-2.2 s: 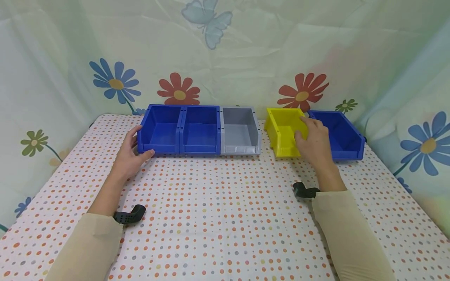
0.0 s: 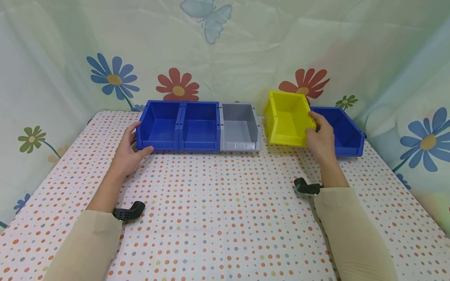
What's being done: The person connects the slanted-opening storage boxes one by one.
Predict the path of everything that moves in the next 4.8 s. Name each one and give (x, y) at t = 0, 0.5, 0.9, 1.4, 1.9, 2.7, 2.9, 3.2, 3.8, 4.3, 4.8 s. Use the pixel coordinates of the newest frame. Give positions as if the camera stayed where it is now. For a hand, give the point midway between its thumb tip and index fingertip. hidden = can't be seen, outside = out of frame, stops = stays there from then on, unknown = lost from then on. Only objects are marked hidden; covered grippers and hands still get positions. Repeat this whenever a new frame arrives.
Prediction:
yellow storage box: (290, 119) (290, 116) (288, 114) (286, 115) (285, 117) (284, 116) (284, 116) (283, 116) (282, 117) (281, 116) (278, 116)
right hand: (320, 119) (321, 116) (320, 115) (318, 116) (316, 117) (315, 115) (315, 114) (314, 113) (314, 113) (306, 108) (288, 114)

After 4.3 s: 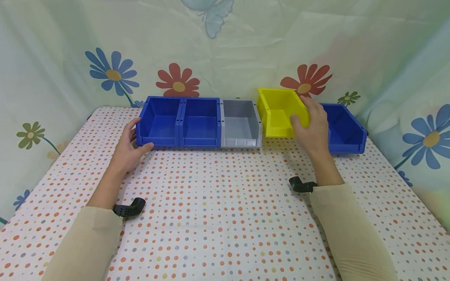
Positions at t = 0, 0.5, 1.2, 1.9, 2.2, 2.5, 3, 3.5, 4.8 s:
right hand: (307, 105) (290, 110) (274, 120) (274, 122) (273, 124) (273, 124) (272, 126) (271, 128) (270, 130)

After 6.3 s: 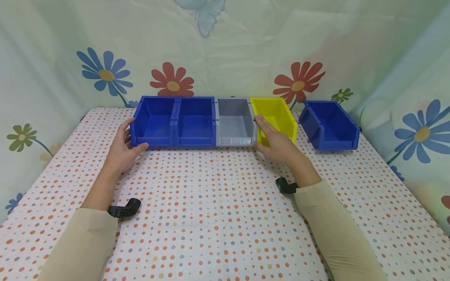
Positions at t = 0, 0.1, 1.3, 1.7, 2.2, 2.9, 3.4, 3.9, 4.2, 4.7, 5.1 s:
right hand: (264, 129) (264, 129) (272, 121) (279, 118) (289, 115) (305, 111) (319, 111) (337, 114) (350, 116) (358, 121) (361, 126)

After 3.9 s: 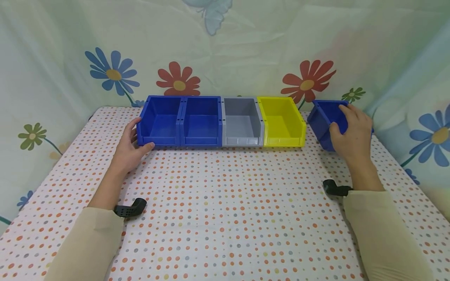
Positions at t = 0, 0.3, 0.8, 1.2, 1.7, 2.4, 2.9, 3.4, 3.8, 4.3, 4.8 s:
blue storage box: (338, 126) (338, 126) (338, 125) (337, 124) (338, 125) (340, 123) (339, 119) (338, 110) (335, 110) (332, 110) (330, 108)
right hand: (349, 113) (362, 116) (371, 122) (374, 126) (374, 127) (377, 126) (378, 123) (376, 115) (372, 113) (369, 113) (366, 110)

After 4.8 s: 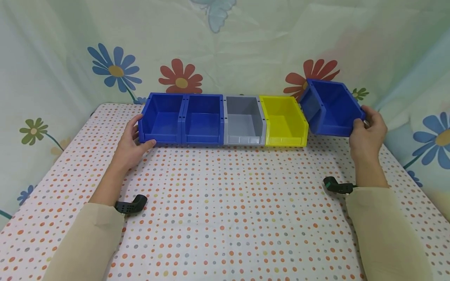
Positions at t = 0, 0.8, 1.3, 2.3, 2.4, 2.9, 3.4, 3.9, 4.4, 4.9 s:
blue storage box: (333, 108) (332, 107) (331, 110) (333, 115) (333, 115) (334, 114) (334, 114) (334, 115) (333, 115) (331, 118)
right hand: (370, 111) (372, 106) (369, 108) (369, 104) (361, 103) (327, 112) (324, 115) (322, 117) (319, 118) (316, 122)

